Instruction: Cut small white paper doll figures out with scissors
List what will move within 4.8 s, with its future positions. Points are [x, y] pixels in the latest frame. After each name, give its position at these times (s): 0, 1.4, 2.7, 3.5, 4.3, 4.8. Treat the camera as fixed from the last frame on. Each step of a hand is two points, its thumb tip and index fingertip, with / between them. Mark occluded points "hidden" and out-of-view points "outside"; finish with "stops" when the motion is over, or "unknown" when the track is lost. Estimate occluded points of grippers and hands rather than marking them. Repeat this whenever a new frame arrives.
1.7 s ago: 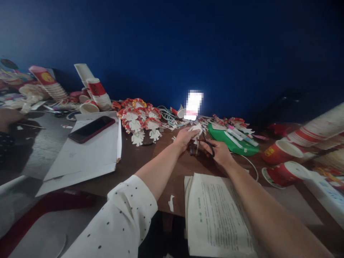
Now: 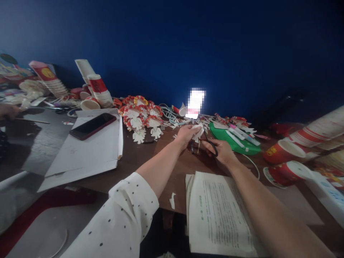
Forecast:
black-handled scissors: [209, 142] [210, 142] [210, 142] [210, 142] [216, 137] [218, 136]
left hand: [203, 126]/[200, 129] [205, 129]/[202, 131] [210, 128]/[201, 134] [207, 128]/[201, 134] [209, 130]/[204, 132] [206, 133]/[204, 130]
right hand: [201, 142]/[198, 141] [202, 140]/[208, 151] [203, 140]/[207, 150] [201, 140]/[204, 148] [205, 138]/[206, 134] [207, 137]/[208, 133]

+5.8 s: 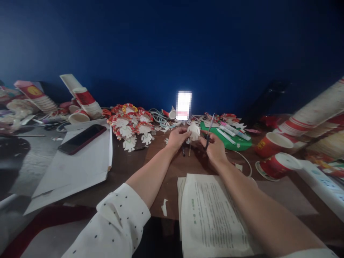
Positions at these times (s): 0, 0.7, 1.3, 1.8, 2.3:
black-handled scissors: [208, 135] [204, 136] [207, 135] [203, 136] [202, 141]
white paper doll cutout: [193, 131] [191, 130] [188, 128] [188, 129] [186, 131]
right hand: [198, 136]/[200, 130] [195, 136]/[198, 135] [197, 134]/[202, 136] [200, 139]/[201, 135] [203, 144]/[205, 144]

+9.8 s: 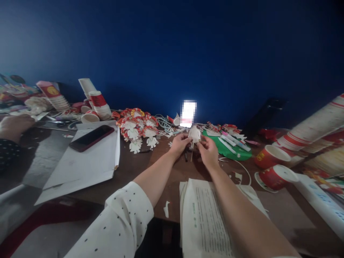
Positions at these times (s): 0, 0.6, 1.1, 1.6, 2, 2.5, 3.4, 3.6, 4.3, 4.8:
black-handled scissors: hidden hidden [202, 149] [205, 146] [196, 145] stops
white paper doll cutout: [195, 135] [194, 133] [186, 130] [186, 129] [183, 128] [181, 126] [184, 128] stops
left hand: [193, 137]/[191, 138] [195, 140]/[193, 140] [187, 136]/[187, 136] [188, 134]/[187, 135] [188, 132]/[186, 135] [187, 131]/[185, 134] unknown
right hand: [196, 141]/[200, 136] [202, 141]/[205, 134] [205, 153]/[204, 148] [205, 148]/[204, 145] [195, 147]/[194, 143] [191, 149]/[192, 144] [188, 145]/[189, 144] stops

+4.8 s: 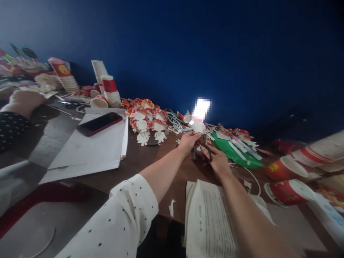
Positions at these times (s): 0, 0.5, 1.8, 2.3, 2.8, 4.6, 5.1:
right hand: [200, 146]/[198, 145] [200, 145]/[198, 144] [200, 145]/[202, 155] [200, 146]/[203, 156] [199, 147]/[198, 150] [201, 147]/[198, 149] [202, 147]/[198, 146]

